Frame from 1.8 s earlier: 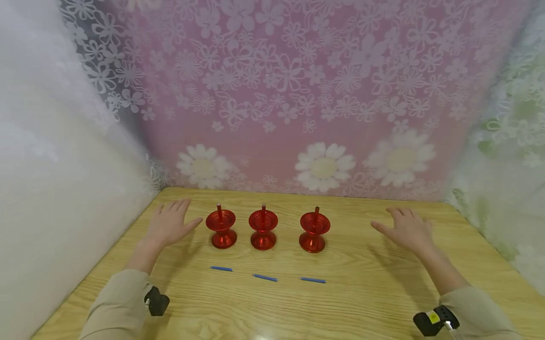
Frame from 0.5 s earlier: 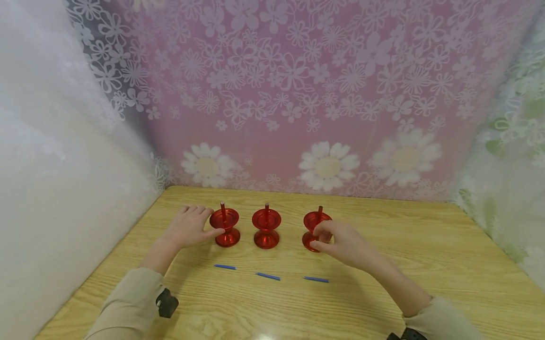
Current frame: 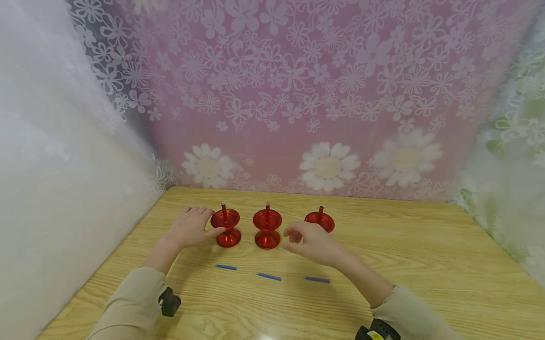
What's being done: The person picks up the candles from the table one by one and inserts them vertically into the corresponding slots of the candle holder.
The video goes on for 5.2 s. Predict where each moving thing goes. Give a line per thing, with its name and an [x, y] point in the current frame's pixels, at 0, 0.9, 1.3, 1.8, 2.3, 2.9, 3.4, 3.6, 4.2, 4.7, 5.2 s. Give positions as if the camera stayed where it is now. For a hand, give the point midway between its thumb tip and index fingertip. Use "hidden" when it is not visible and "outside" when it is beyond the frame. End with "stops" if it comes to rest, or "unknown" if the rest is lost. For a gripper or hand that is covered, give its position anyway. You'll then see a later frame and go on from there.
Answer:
thin blue candle: [227, 267] [227, 267] [227, 267] [227, 267] [227, 267] [227, 267] [226, 266] [226, 266] [232, 259] [235, 245] [235, 228]
right hand: [288, 242] [254, 246] [242, 245] [238, 247] [233, 258] [234, 266] [235, 268] [236, 267] [237, 259] [243, 249] [240, 233]

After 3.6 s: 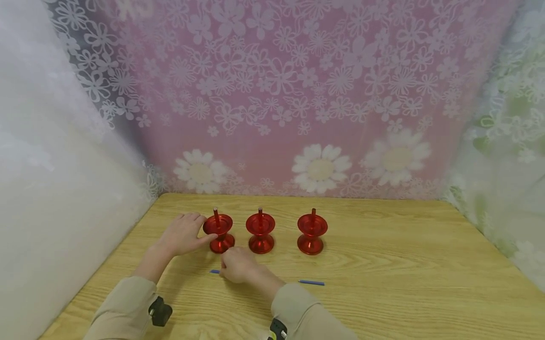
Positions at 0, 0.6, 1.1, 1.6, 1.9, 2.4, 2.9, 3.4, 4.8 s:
thin blue candle: [219, 272] [225, 265] [227, 251] [227, 234] [225, 224] [222, 210] [219, 201] stops
right hand: [230, 273] [230, 265] [236, 254] [232, 238] [230, 226] [227, 212] [223, 203] [220, 205] [219, 205]

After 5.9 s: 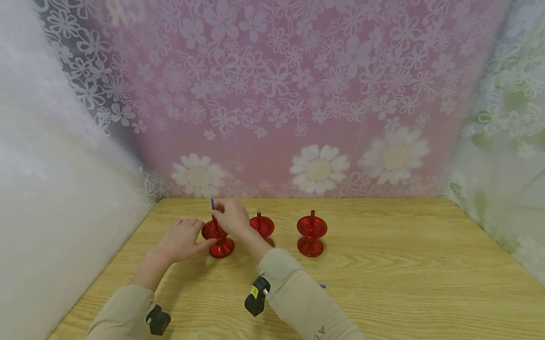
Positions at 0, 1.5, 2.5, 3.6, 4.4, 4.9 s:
left hand: [216, 236] [215, 238] [251, 239] [256, 239] stops
right hand: [218, 210] [231, 226] [272, 244] [269, 265] [270, 283] [272, 284]

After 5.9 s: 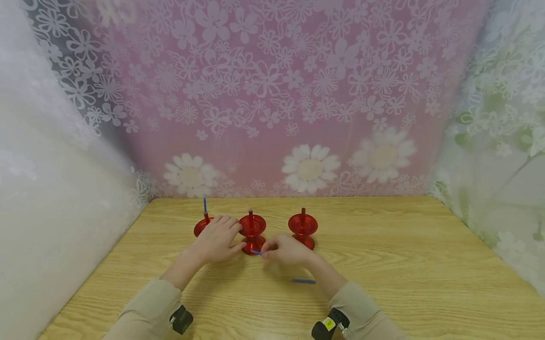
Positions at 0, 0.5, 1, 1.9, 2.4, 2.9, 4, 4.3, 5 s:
thin blue candle: [260, 253] [260, 239] [261, 220] [252, 203] stops
right hand: [268, 256] [268, 242] [266, 221] [258, 203] [256, 202] [255, 203] [254, 204] [254, 205] [270, 215]

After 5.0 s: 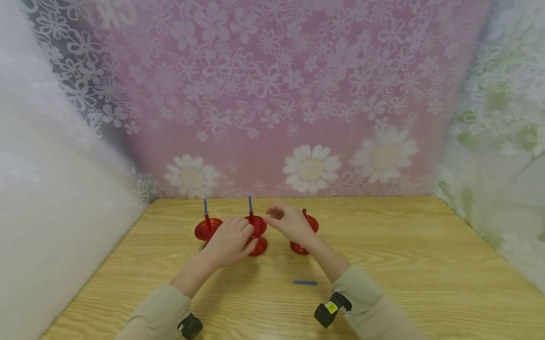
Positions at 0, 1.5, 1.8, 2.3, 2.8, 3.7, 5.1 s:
thin blue candle: [305, 282] [305, 282] [305, 282] [305, 282] [303, 283] [304, 267] [322, 221]
left hand: [258, 238] [300, 237] stops
right hand: [271, 216] [317, 246] [312, 255] [308, 270] [309, 279] [310, 269] [325, 220]

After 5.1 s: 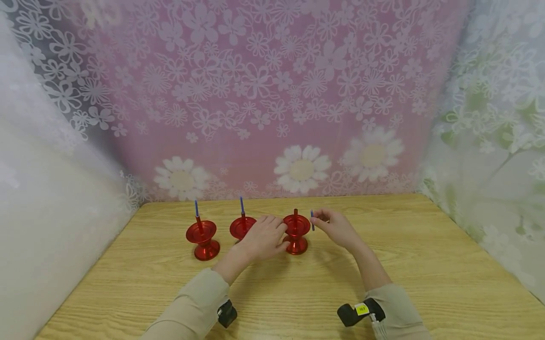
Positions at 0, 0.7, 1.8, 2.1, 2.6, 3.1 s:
thin blue candle: [313, 220] [305, 202] [297, 201] stops
right hand: [316, 219] [310, 202] [301, 202] stops

